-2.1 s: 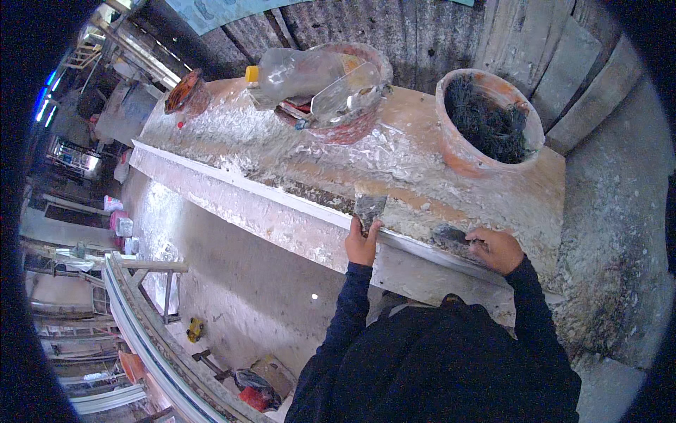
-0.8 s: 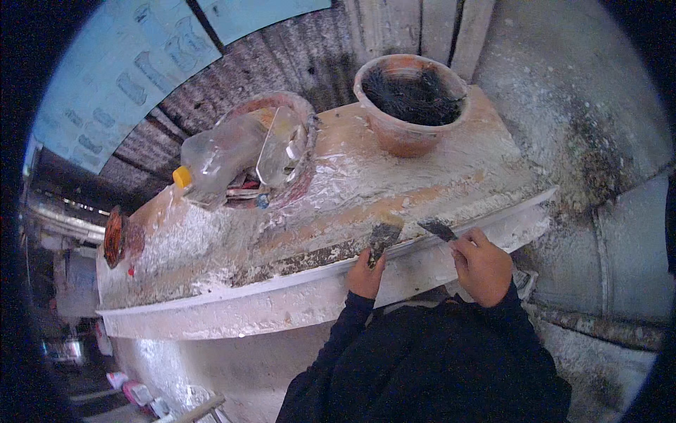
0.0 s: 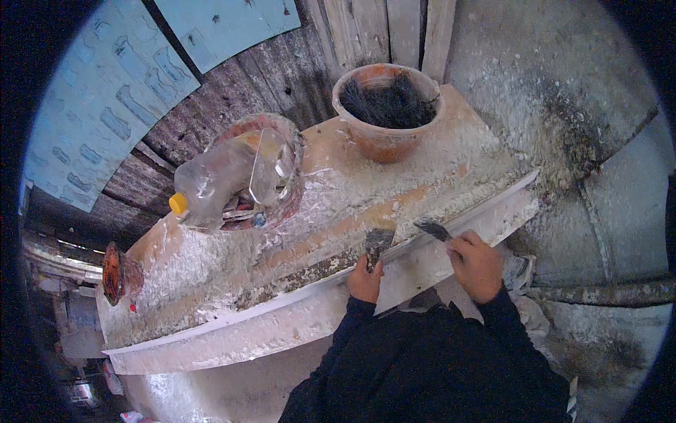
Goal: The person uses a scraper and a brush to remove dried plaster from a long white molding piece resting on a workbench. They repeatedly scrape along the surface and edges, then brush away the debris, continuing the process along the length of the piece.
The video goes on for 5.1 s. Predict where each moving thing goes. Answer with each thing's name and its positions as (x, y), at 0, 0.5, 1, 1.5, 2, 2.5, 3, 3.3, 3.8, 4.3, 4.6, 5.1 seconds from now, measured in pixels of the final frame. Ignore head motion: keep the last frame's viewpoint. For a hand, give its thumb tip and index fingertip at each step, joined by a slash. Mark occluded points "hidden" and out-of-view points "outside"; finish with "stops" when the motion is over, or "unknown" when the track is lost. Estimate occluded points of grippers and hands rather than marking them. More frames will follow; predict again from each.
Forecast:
wide plaster-crusted paintbrush: (377, 242) (377, 236) (371, 238) (369, 235) (373, 237) (365, 241) (340, 252) stops
dark metal scraper: (439, 233) (438, 236) (445, 235) (442, 228) (440, 232) (466, 219) (440, 217) (451, 210) (427, 219) (419, 223) (417, 225) (421, 219)
left hand: (381, 260)/(372, 259) (381, 256)/(371, 262) (377, 254)/(371, 258) (376, 251)/(370, 256) (377, 255)/(372, 255) (375, 256)/(370, 256) (355, 260)/(349, 261) stops
right hand: (451, 253)/(451, 249) (451, 254)/(450, 250) (450, 253)/(450, 249) (453, 246)/(452, 240) (455, 249)/(454, 243) (478, 234)/(478, 223) (456, 222)/(454, 216) (468, 213)/(466, 208) (443, 223)/(440, 218) (436, 229)/(435, 225) stops

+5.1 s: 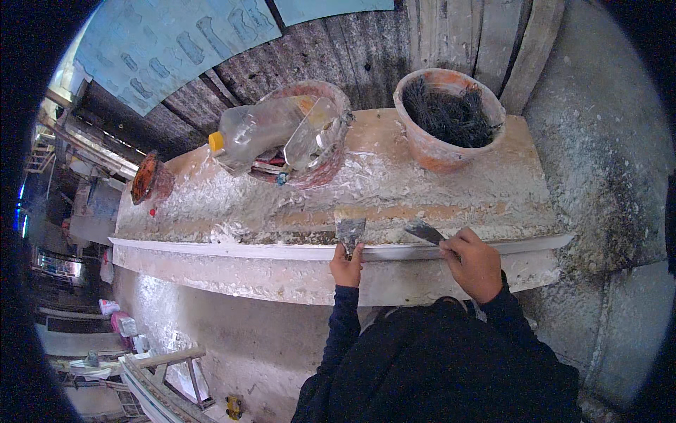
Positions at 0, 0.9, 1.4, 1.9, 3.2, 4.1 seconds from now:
dark metal scraper: (432, 236) (425, 227) (436, 237) (433, 232) (498, 241) (489, 232)
right hand: (440, 252)/(441, 248) (438, 242)/(441, 238) (441, 248)/(443, 245) (445, 245)/(448, 245) (508, 253)/(511, 246) (505, 246)/(504, 230)

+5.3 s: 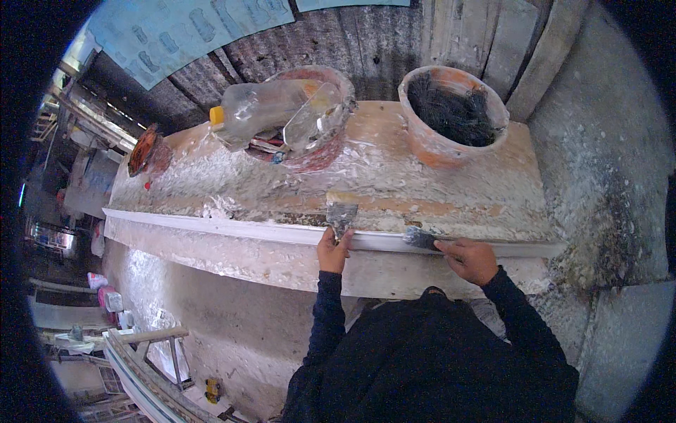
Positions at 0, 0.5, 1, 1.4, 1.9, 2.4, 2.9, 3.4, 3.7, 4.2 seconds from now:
wide plaster-crusted paintbrush: (341, 217) (331, 244) (326, 236) (317, 242) (314, 254) (319, 253) (322, 247) (318, 252) (320, 252) (298, 215)
dark metal scraper: (428, 242) (456, 248) (451, 247) (390, 238) (387, 237) (388, 240) (408, 242) (398, 241) (399, 239) (432, 242)
left hand: (351, 231)/(346, 229) (328, 259)/(326, 249) (324, 251)/(321, 240) (316, 258)/(313, 249) (312, 269)/(311, 260) (316, 268)/(315, 259) (320, 261)/(321, 254) (316, 267)/(320, 261) (318, 266)/(323, 262) (310, 230)/(296, 224)
right hand: (448, 259)/(437, 243) (472, 267)/(464, 250) (468, 265)/(458, 247) (414, 254)/(402, 239) (413, 255)/(402, 239) (415, 258)/(403, 241) (430, 261)/(419, 244) (418, 258)/(407, 243) (422, 257)/(412, 242) (452, 262)/(436, 244)

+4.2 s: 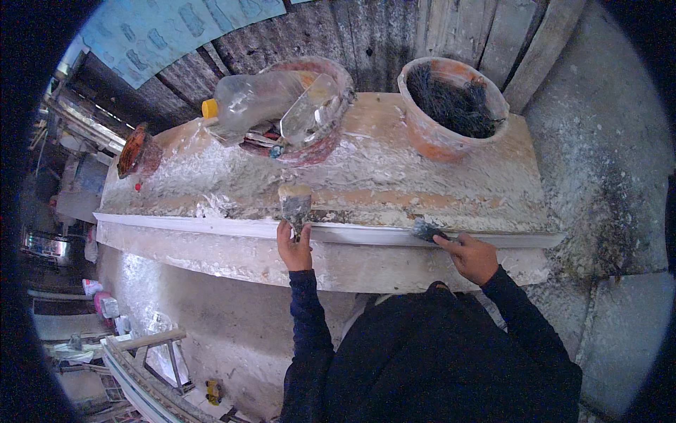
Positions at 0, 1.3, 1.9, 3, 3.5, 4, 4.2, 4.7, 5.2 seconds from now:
wide plaster-crusted paintbrush: (296, 210) (308, 213) (310, 208) (313, 207) (318, 207) (319, 208) (288, 211) (284, 205) (281, 206)
dark metal scraper: (435, 235) (414, 234) (428, 231) (403, 232) (376, 231) (370, 228) (358, 228) (349, 228) (367, 234)
left hand: (308, 226)/(293, 220) (316, 228)/(304, 222) (317, 225)/(302, 218) (318, 224)/(304, 218) (321, 223)/(307, 216) (319, 226)/(307, 218) (295, 227)/(284, 219) (286, 224)/(274, 216) (287, 224)/(275, 218)
right hand: (456, 255)/(439, 237) (438, 252)/(417, 238) (447, 250)/(423, 234) (426, 252)/(398, 237) (404, 249)/(375, 235) (391, 248)/(363, 232) (382, 249)/(355, 233) (374, 249)/(346, 234) (387, 253)/(360, 237)

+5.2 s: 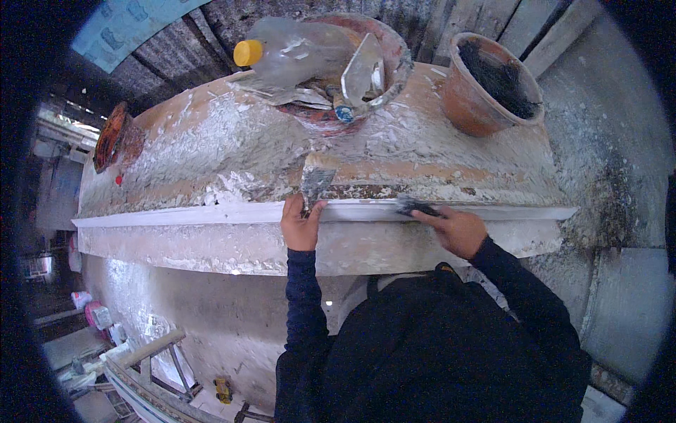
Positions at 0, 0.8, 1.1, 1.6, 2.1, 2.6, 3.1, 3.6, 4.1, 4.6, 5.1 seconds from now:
wide plaster-crusted paintbrush: (315, 183) (309, 182) (307, 184) (309, 184) (307, 182) (266, 188) (275, 187) (280, 192) (188, 197) stops
dark metal scraper: (420, 209) (413, 211) (484, 213) (432, 201) (398, 195) (414, 206) (376, 203) (360, 209) (369, 210) (347, 197) (345, 198)
left hand: (325, 203)/(307, 197) (318, 203)/(302, 200) (317, 205)/(302, 201) (318, 203)/(303, 203) (313, 204)/(298, 198) (272, 205)/(258, 201) (278, 206)/(263, 201) (272, 208)/(262, 197) (199, 209)/(191, 207) stops
right hand: (442, 228)/(416, 213) (430, 231)/(409, 213) (494, 227)/(484, 210) (447, 210)/(430, 201) (420, 204)/(401, 195) (432, 223)/(409, 209) (399, 220)/(370, 206) (381, 228)/(354, 206) (381, 231)/(365, 209) (360, 207)/(353, 201) (357, 203)/(348, 201)

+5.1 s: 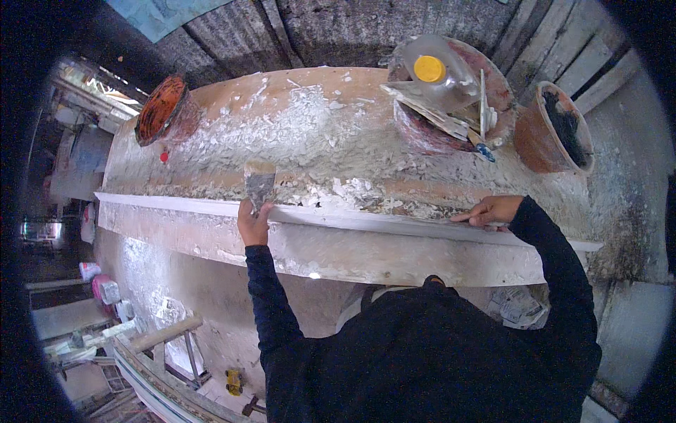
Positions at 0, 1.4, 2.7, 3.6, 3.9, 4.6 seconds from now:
wide plaster-crusted paintbrush: (259, 187) (300, 191) (346, 189) (311, 200) (308, 197) (243, 190)
dark metal scraper: (452, 219) (415, 221) (401, 235) (389, 204) (390, 204) (411, 221)
left hand: (268, 203)/(261, 200) (304, 209)/(287, 197) (326, 216)/(331, 185) (300, 222)/(297, 199) (294, 219)/(293, 196) (244, 212)/(234, 200)
right hand: (467, 226)/(451, 221) (430, 238)/(423, 216) (414, 266)/(412, 237) (396, 227)/(403, 201) (396, 226)/(405, 200) (425, 241)/(422, 218)

